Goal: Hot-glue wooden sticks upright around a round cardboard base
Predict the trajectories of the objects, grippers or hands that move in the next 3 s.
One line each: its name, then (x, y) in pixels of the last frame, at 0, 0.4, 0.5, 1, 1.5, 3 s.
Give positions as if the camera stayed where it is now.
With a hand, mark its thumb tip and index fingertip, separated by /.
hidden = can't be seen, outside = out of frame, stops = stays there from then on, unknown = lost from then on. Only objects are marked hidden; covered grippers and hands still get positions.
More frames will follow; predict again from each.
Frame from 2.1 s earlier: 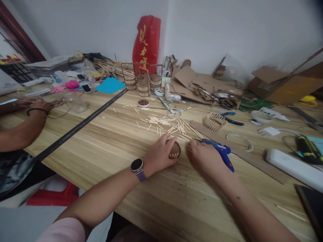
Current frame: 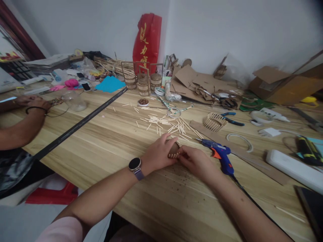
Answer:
blue hot glue gun: (221, 151) (221, 151) (221, 151) (222, 152) (217, 148) (206, 164)
right hand: (180, 156)/(179, 159) (182, 154)/(180, 156) (187, 150)/(186, 154) (217, 156)/(227, 163) (213, 159)/(216, 157) (196, 167)/(193, 167)

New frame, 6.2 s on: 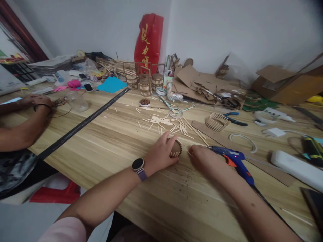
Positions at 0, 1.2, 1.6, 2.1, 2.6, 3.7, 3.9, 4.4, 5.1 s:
blue hot glue gun: (234, 157) (234, 157) (234, 157) (234, 157) (234, 157) (232, 156) (233, 156) (235, 161) (210, 167)
short wooden stick: (189, 152) (180, 154) (180, 154) (180, 154) (180, 153) hidden hidden hidden hidden
right hand: (193, 153)/(191, 156) (184, 156)/(181, 159) (182, 154)/(178, 157) (181, 154)/(176, 157) (186, 155)/(178, 150) (229, 163)/(236, 168) (234, 162)/(236, 163) (221, 164)/(218, 167) (199, 169)/(196, 169)

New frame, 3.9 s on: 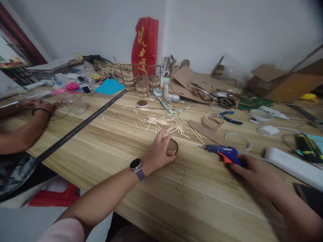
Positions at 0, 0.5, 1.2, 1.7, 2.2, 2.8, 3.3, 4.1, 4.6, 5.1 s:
blue hot glue gun: (228, 154) (228, 159) (205, 165) (204, 165) (203, 164) (203, 164) (204, 163) (232, 157) stops
right hand: (230, 160)/(231, 161) (215, 162)/(214, 165) (195, 167)/(192, 168) (194, 167)/(191, 166) (193, 167)/(190, 166) (193, 167)/(190, 166) (193, 165)/(191, 164) (230, 153)/(239, 167) (190, 137)/(188, 137) (187, 144)/(184, 144)

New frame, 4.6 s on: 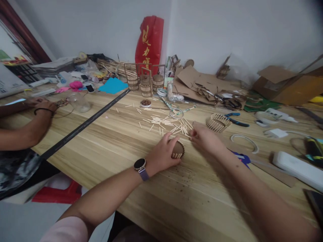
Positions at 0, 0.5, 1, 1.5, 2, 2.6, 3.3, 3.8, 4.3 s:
blue hot glue gun: (241, 159) (241, 159) (241, 159) (241, 159) (241, 159) (239, 160) (237, 161) (232, 154) (216, 164)
short wooden stick: (189, 137) (185, 140) (185, 155) (182, 155) (181, 155) hidden hidden hidden hidden
right hand: (194, 138)/(192, 138) (191, 146)/(187, 145) (187, 154)/(185, 158) (184, 156)/(181, 159) (183, 155)/(181, 158) (212, 151)/(212, 155) (235, 167)/(240, 172) (224, 164)/(223, 161) (203, 168)/(199, 164)

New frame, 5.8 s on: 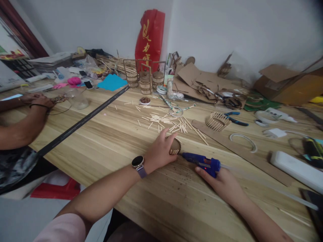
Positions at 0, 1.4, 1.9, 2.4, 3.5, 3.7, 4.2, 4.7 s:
blue hot glue gun: (207, 165) (228, 157) stops
short wooden stick: hidden hidden (178, 137) (177, 139) (179, 155) stops
right hand: (196, 167)/(192, 165) (232, 155)/(234, 164) (183, 138)/(182, 139) (175, 143)/(177, 139) (183, 156)/(178, 159) stops

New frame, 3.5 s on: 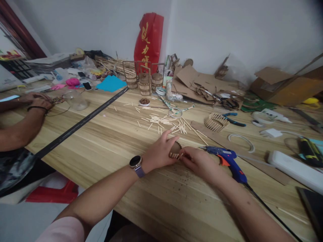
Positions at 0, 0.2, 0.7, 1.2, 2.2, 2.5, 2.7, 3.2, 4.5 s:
blue hot glue gun: (227, 156) (227, 156) (227, 156) (227, 156) (227, 156) (226, 153) (231, 152) (217, 164) (210, 166)
right hand: (183, 157)/(179, 160) (182, 157)/(177, 159) (181, 156)/(178, 160) (181, 156)/(179, 160) (226, 163)/(232, 164) (226, 163)/(228, 163) (223, 164)/(224, 162) (203, 167)/(201, 165) (198, 169)/(195, 168)

